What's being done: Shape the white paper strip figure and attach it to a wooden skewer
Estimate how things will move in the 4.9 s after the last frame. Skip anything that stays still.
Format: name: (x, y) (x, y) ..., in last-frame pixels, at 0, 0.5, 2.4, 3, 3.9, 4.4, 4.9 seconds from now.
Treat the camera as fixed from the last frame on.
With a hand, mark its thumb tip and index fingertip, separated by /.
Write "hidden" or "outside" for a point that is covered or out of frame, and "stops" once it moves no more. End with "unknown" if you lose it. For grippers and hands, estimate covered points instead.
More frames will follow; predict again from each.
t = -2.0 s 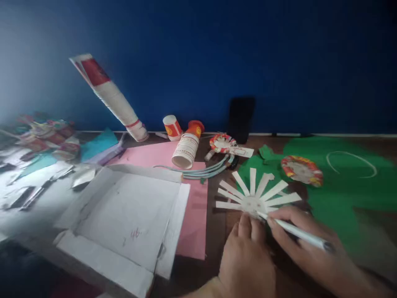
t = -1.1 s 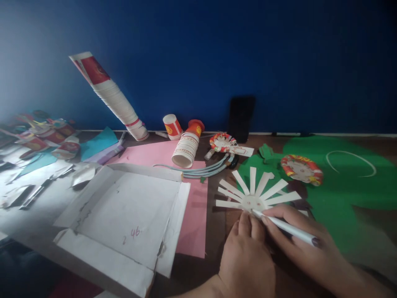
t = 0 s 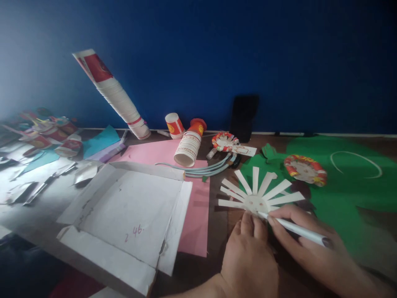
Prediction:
white paper strip figure: (255, 204) (255, 204) (295, 196) (280, 174) (268, 181) (279, 187) (275, 188)
white marker pen: (294, 228) (294, 228) (354, 222) (330, 203) (316, 208) (329, 206) (323, 203)
left hand: (272, 247)/(265, 223) (272, 248)/(265, 224) (277, 212)/(271, 207) (273, 184)/(268, 189) (264, 183)/(260, 190) (274, 191)/(268, 199) (275, 194)/(267, 197)
right hand: (272, 219)/(273, 221) (271, 219)/(271, 219) (308, 197)/(293, 189) (297, 197)/(290, 184) (287, 203)/(279, 190) (294, 197)/(281, 196) (290, 197)/(276, 197)

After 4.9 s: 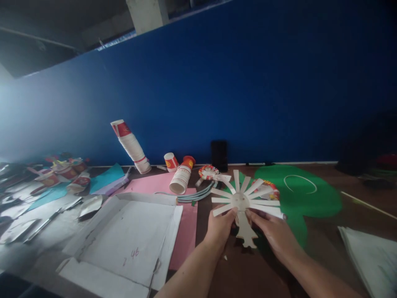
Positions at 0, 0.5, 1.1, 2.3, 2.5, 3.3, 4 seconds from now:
white paper strip figure: (241, 204) (229, 194) (227, 193) (233, 191) (233, 191) (232, 192) (227, 187)
white marker pen: (269, 210) (257, 223) (258, 220) (262, 217) (263, 217) (262, 218) (260, 216)
left hand: (239, 207)/(238, 212) (226, 199)/(226, 202) (225, 199)/(225, 202) (230, 205)/(232, 209) (229, 204)/(231, 209) (229, 203)/(230, 210) (225, 200)/(227, 206)
right hand: (248, 208)/(244, 211) (247, 220)/(242, 210) (249, 216)/(244, 209) (246, 213)/(247, 207) (246, 214)/(247, 208) (245, 214)/(246, 208) (247, 214)/(247, 203)

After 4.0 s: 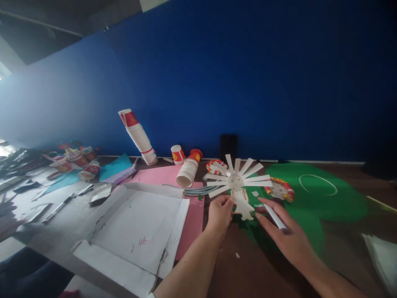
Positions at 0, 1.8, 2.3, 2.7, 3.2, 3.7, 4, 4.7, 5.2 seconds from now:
white marker pen: (274, 216) (232, 217) stops
wooden skewer: (382, 204) (382, 204) (309, 211) (275, 222) (283, 223) (279, 226) (279, 229) (285, 220) (285, 218)
left hand: (234, 197)/(236, 202) (232, 197)/(234, 202) (233, 195)/(234, 201) (239, 197)/(240, 205) (237, 193)/(238, 193) (236, 194)/(235, 193) (235, 194)/(234, 194) (226, 191)/(232, 189) (230, 190)/(232, 194)

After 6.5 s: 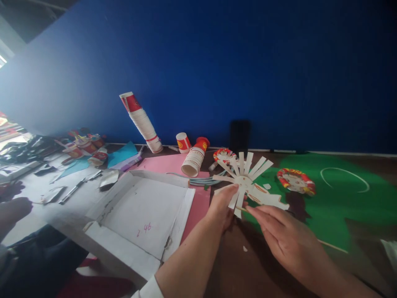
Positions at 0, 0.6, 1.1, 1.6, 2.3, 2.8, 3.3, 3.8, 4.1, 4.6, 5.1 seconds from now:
white paper strip figure: (244, 183) (245, 185) (245, 185) (243, 182) (258, 188) (258, 185) stops
wooden skewer: (290, 229) (301, 229) (300, 230) (297, 230) (313, 226) (312, 224) (309, 226) (309, 226) (310, 225) (312, 225) (305, 225)
left hand: (237, 184)/(241, 189) (241, 186)/(245, 192) (241, 186)/(244, 192) (239, 185)/(243, 189) (264, 211)/(270, 223) (265, 204)/(266, 211) (266, 202)/(266, 209) (266, 200)/(265, 206) (266, 199)/(265, 206) (261, 198)/(259, 206) (259, 197)/(260, 207)
right hand: (263, 222)/(246, 207) (251, 222)/(244, 207) (254, 220)/(248, 211) (255, 215)/(252, 213) (272, 201)/(271, 203) (269, 205)/(268, 208) (267, 205)/(267, 210) (267, 206)/(266, 209) (267, 205)/(267, 208) (269, 208)/(266, 202) (269, 208)/(261, 201)

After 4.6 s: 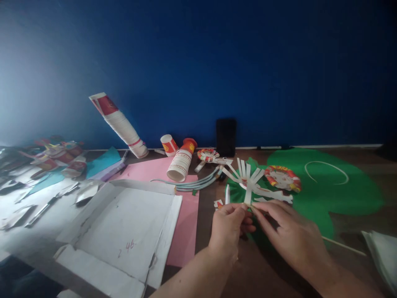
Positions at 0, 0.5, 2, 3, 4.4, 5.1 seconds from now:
wooden skewer: (300, 227) (293, 227) (296, 229) (303, 233) (297, 233) (290, 234)
left hand: (249, 201)/(248, 209) (247, 200)/(249, 210) (246, 198)/(249, 215) (246, 213)/(246, 211) (250, 205)/(249, 209) (257, 209)/(256, 208)
right hand: (257, 210)/(254, 205) (258, 211)/(249, 204) (253, 208)/(251, 210) (257, 215)/(252, 216) (254, 208)/(251, 203) (258, 209)/(254, 207)

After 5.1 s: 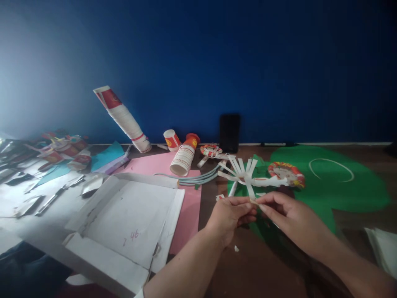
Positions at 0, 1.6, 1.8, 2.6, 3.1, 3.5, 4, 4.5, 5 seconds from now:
wooden skewer: (292, 228) (286, 224) (286, 224) (285, 223) (287, 225) (286, 225) (276, 220) (287, 220) (291, 220)
left hand: (260, 203)/(258, 203) (245, 195)/(246, 201) (245, 196)/(246, 202) (248, 195)/(246, 202) (248, 195)/(247, 203) (247, 195)/(247, 203) (246, 194)/(246, 200) (246, 193)/(248, 199) (248, 195)/(250, 196)

